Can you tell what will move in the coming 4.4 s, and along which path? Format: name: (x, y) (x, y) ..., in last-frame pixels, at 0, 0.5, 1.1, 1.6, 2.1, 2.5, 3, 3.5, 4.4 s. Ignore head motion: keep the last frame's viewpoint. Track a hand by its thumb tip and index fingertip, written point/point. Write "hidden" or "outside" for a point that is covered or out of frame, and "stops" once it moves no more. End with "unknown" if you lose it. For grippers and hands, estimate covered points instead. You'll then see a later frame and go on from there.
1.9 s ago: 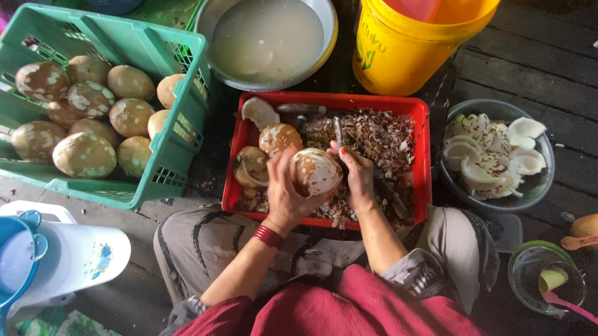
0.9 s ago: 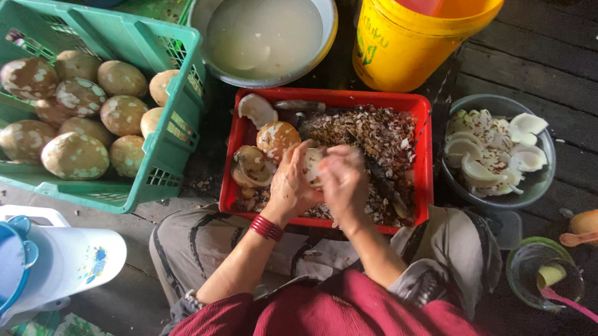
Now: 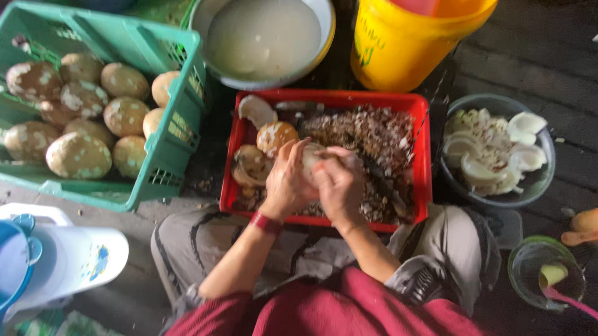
metal peeler with dark handle: (324, 155) (337, 136) (332, 148) (344, 145) (338, 153) (326, 133) (336, 138) (341, 137) (337, 140)
left hand: (328, 184)/(308, 138) (324, 193)/(310, 150) (325, 189)/(312, 149) (325, 193)/(302, 134) (323, 174)/(309, 142) (321, 182)/(309, 147) (326, 195)/(312, 153) (327, 192)/(287, 152) (316, 203)/(298, 153)
right hand: (323, 166)/(324, 157) (331, 155)/(326, 147) (330, 155)/(326, 146) (339, 149)/(332, 144) (326, 153)/(326, 152) (322, 145)/(322, 145) (343, 145)/(332, 141) (345, 147)/(335, 143) (340, 153)/(329, 151)

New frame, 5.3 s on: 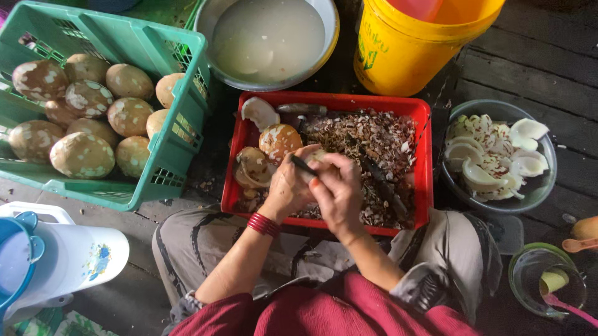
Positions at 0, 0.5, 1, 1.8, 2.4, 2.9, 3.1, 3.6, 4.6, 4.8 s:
metal peeler with dark handle: (305, 167) (324, 156) (336, 152) (340, 136) (333, 148) (342, 131) (351, 132) (337, 139) (326, 155) (326, 159)
left hand: (331, 189)/(322, 145) (324, 183)/(309, 145) (328, 180)/(315, 144) (329, 193)/(320, 146) (329, 186)/(319, 143) (323, 196)/(320, 149) (326, 196)/(320, 144) (318, 204)/(297, 148) (317, 196)/(305, 149) (322, 195)/(302, 146)
right hand: (318, 175)/(319, 165) (323, 164)/(323, 150) (326, 158)/(328, 154) (346, 142)/(332, 141) (329, 151)/(334, 148) (341, 143)/(333, 142) (349, 143)/(342, 138) (339, 150)/(333, 151) (337, 164)/(325, 164) (321, 171)/(320, 170)

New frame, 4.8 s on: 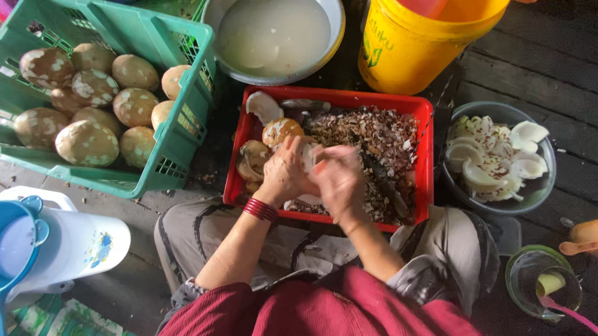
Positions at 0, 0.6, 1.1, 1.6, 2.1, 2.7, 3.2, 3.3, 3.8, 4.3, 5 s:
peeled white coconut: (309, 166) (313, 175) (311, 171) (311, 170) (313, 172) (315, 177) (316, 173) (307, 167) (313, 171) stops
metal peeler with dark handle: (329, 154) (330, 136) (335, 151) (326, 145) (329, 135) (334, 147) (334, 137) (339, 143) (337, 144) (345, 138) (348, 137)
left hand: (324, 190)/(305, 142) (315, 197)/(312, 148) (322, 192)/(311, 148) (324, 187)/(314, 146) (318, 197)/(312, 150) (324, 195)/(315, 157) (327, 193)/(312, 154) (324, 196)/(282, 150) (324, 200)/(296, 149) (325, 201)/(294, 142) (319, 199)/(305, 145)
right hand: (323, 166)/(322, 165) (333, 138)/(323, 141) (331, 159)/(326, 153) (322, 156)/(321, 156) (334, 147)/(332, 142) (330, 153)/(324, 153) (338, 152)/(332, 167) (343, 153)/(335, 154) (344, 153)/(337, 152) (348, 151)/(342, 149) (352, 151)/(344, 145)

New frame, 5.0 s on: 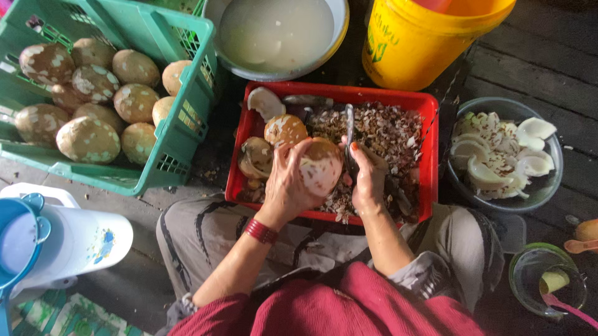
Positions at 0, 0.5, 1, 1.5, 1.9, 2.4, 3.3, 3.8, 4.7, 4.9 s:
metal peeler with dark handle: (350, 133) (348, 134) (334, 143) (334, 139) (345, 132) (337, 124) (357, 129) (346, 134) hidden hidden
left hand: (321, 197)/(308, 142) (334, 190)/(312, 135) (330, 178)/(313, 139) (334, 182)/(317, 138) (336, 189)/(316, 137) (334, 177)/(313, 144) (320, 187)/(295, 146) (287, 158)/(305, 143) (325, 185)/(290, 144) (289, 171)/(291, 141)
right hand: (355, 149)/(347, 142) (353, 151)/(343, 147) (335, 152)/(331, 145) (331, 148)/(328, 141) (347, 143)/(340, 136) (337, 141)/(331, 144) (357, 151)/(346, 144) (357, 153)/(345, 149) (334, 174)/(334, 151) (345, 170)/(344, 163)

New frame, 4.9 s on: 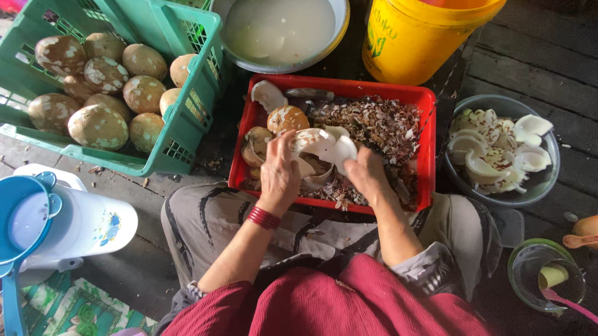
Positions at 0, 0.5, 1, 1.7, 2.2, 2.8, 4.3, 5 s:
peeled white coconut: (320, 149) (282, 149) (314, 156) (312, 144) (324, 130) (288, 53) (302, 48) (485, 123)
left hand: (290, 160)/(293, 131) (273, 149)/(272, 126) (297, 157)/(294, 134) (291, 135)/(299, 125) (314, 137)/(306, 107) (285, 49)/(269, 52) (267, 34)/(289, 39) (314, 104)/(311, 92)
right hand: (345, 162)/(345, 157) (367, 139)/(359, 136) (347, 150)/(344, 143) (326, 141)/(322, 134) (335, 136)/(334, 112) (295, 55)/(304, 26) (303, 58)/(322, 16) (480, 123)/(491, 107)

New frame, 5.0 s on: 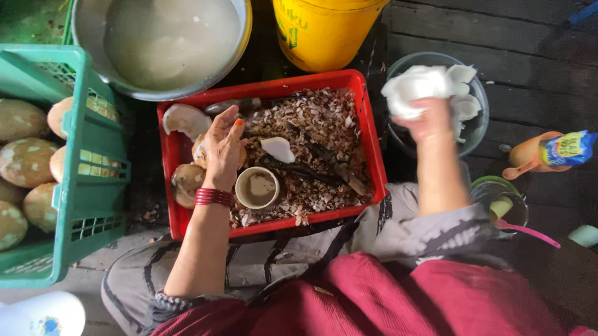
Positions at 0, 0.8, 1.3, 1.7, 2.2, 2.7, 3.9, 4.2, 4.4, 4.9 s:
peeled white coconut: (418, 91) (430, 97) stops
metal peeler with dark handle: (292, 169) hidden hidden hidden hidden (294, 145) (271, 152) (272, 148) (274, 146) (276, 141)
small coconut piece with brown skin: (278, 149) (275, 148) (266, 161) (254, 168) (254, 169) (254, 170) (264, 176) (265, 180) (265, 168) (273, 172)
left hand: (243, 116)/(236, 101) (260, 169)/(260, 158) (266, 169)/(272, 154) (255, 174)/(261, 159) (256, 175)/(256, 156) (258, 175)/(256, 153) (273, 184)/(275, 168) (277, 185)/(274, 170) (268, 188)/(272, 171) (270, 181)/(273, 173)
right hand: (413, 93)/(420, 71) (281, 143)/(278, 130) (303, 152)/(293, 155) (310, 171)/(296, 157) (303, 172)/(298, 147) (302, 160)/(299, 148) (269, 167)/(270, 159) (272, 164)/(271, 155) (268, 164)/(270, 147) (274, 151)/(274, 155)

